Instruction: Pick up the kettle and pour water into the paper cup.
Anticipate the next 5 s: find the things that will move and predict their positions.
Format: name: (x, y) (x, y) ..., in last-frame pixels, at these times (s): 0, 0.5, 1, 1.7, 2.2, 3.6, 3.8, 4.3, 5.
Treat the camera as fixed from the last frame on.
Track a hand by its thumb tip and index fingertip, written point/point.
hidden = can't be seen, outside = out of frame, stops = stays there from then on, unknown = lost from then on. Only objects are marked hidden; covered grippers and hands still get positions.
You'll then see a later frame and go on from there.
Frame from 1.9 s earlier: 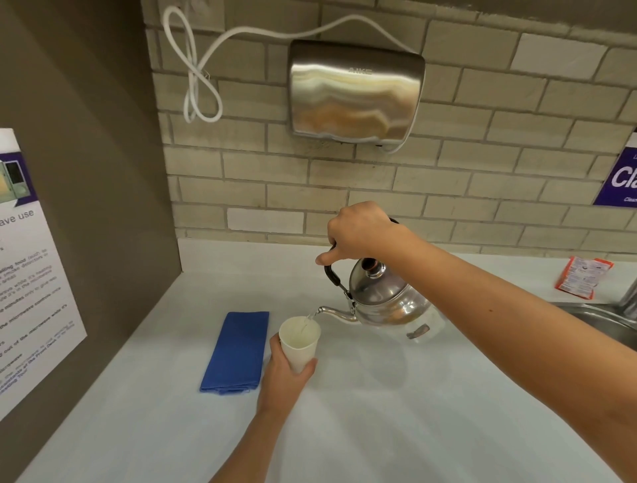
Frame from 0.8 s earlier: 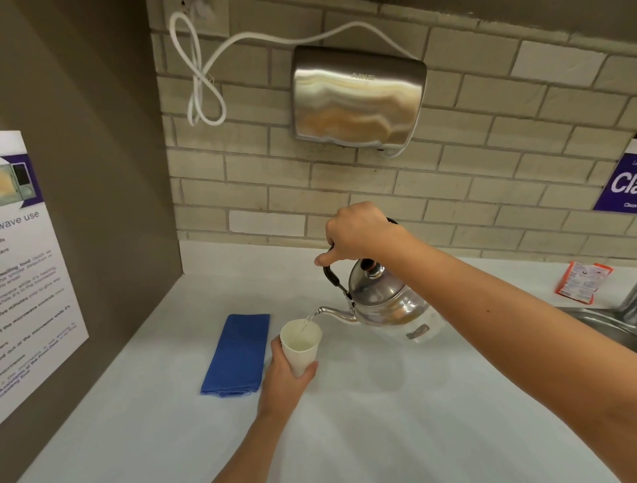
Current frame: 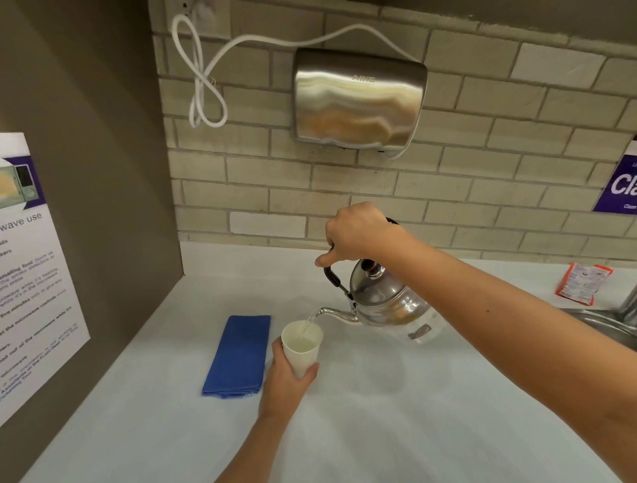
silver kettle with black handle: (392, 298) (392, 297) (392, 298) (389, 303) (388, 302) (384, 305) (385, 305) (386, 309) (345, 294)
right hand: (315, 256)/(351, 242) (315, 255)/(351, 242) (313, 257)/(349, 243) (309, 262)/(345, 248) (309, 262)/(345, 248) (305, 264)/(339, 249) (305, 265)/(340, 250) (316, 269)/(352, 258) (318, 232)/(346, 249)

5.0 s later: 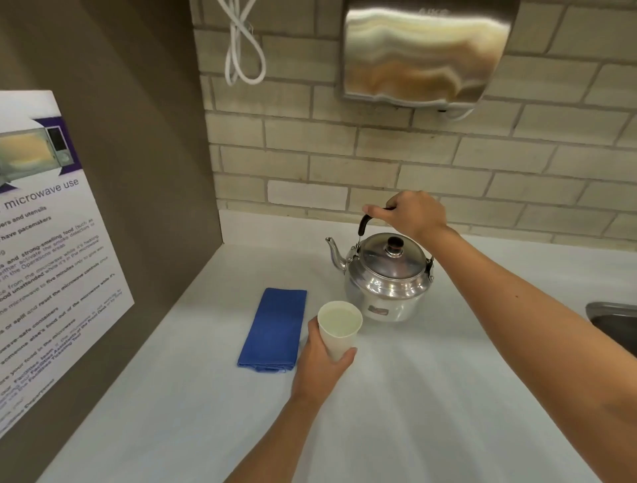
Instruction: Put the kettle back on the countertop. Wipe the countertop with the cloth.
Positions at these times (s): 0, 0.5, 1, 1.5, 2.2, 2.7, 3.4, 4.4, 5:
silver kettle with black handle: (389, 277) (369, 285) stops
folded blue cloth: (275, 330) (275, 330) (275, 330) (275, 330) (275, 330) (279, 326) (260, 348) (261, 411) (277, 431)
left hand: (358, 347)/(326, 317) (359, 347)/(326, 315) (358, 348)/(326, 316) (359, 348)/(326, 314) (305, 364)/(306, 351) (298, 312)/(293, 297) (279, 330)/(279, 306) (289, 382)/(287, 347) (305, 398)/(303, 361)
right hand: (362, 206)/(394, 227) (345, 224)/(372, 241) (343, 224)/(368, 242) (361, 214)/(372, 216) (355, 395)/(383, 368) (356, 402)/(383, 376) stops

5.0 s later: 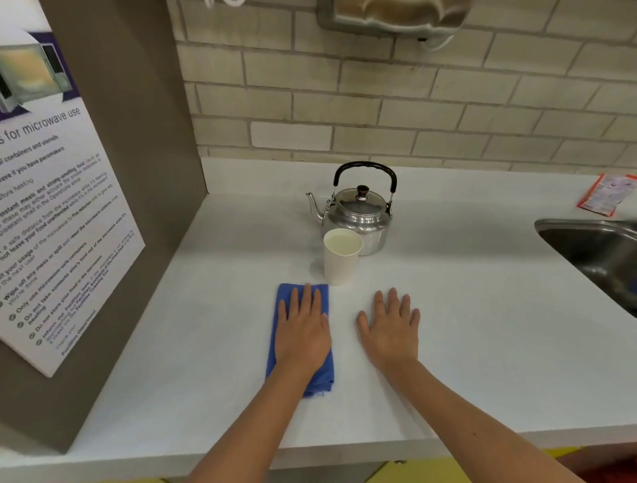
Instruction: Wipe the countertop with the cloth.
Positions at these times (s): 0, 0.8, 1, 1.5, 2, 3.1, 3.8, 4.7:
folded blue cloth: (301, 338) (339, 347) (337, 348) (395, 309) (392, 294) (412, 276) (410, 323) (369, 335)
left hand: (320, 310)/(313, 283) (301, 290)/(297, 273) (277, 298)/(270, 280) (282, 301)/(272, 278) (285, 298)/(273, 279) (307, 289)/(297, 270) (304, 291)/(297, 273) (292, 310)/(289, 285)
right hand: (362, 311)/(380, 289) (359, 307)/(366, 283) (310, 325)/(322, 295) (370, 294)/(382, 274) (369, 282)/(374, 261) (394, 268)/(391, 247) (393, 317)/(379, 290) (347, 325)/(343, 293)

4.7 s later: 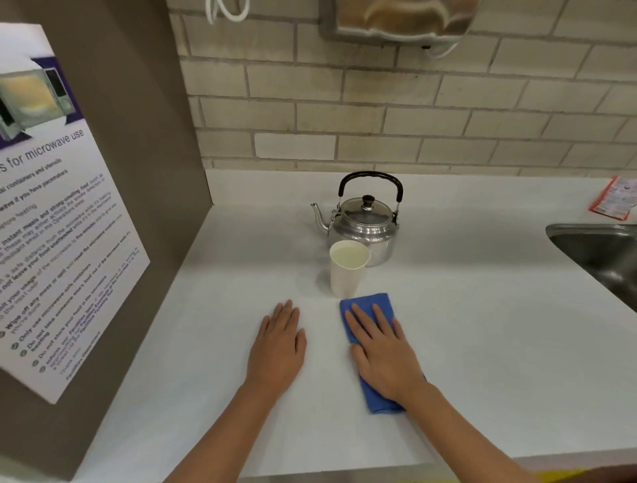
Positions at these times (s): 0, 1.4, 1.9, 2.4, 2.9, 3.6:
folded blue cloth: (378, 351) (279, 324) (270, 312) (257, 300) (285, 290) (289, 269)
left hand: (298, 325)/(295, 299) (293, 301)/(280, 279) (283, 292)/(273, 271) (268, 282)/(259, 263) (295, 275)/(291, 255) (302, 267)/(296, 249)
right hand: (355, 341)/(351, 306) (372, 326)/(368, 300) stops

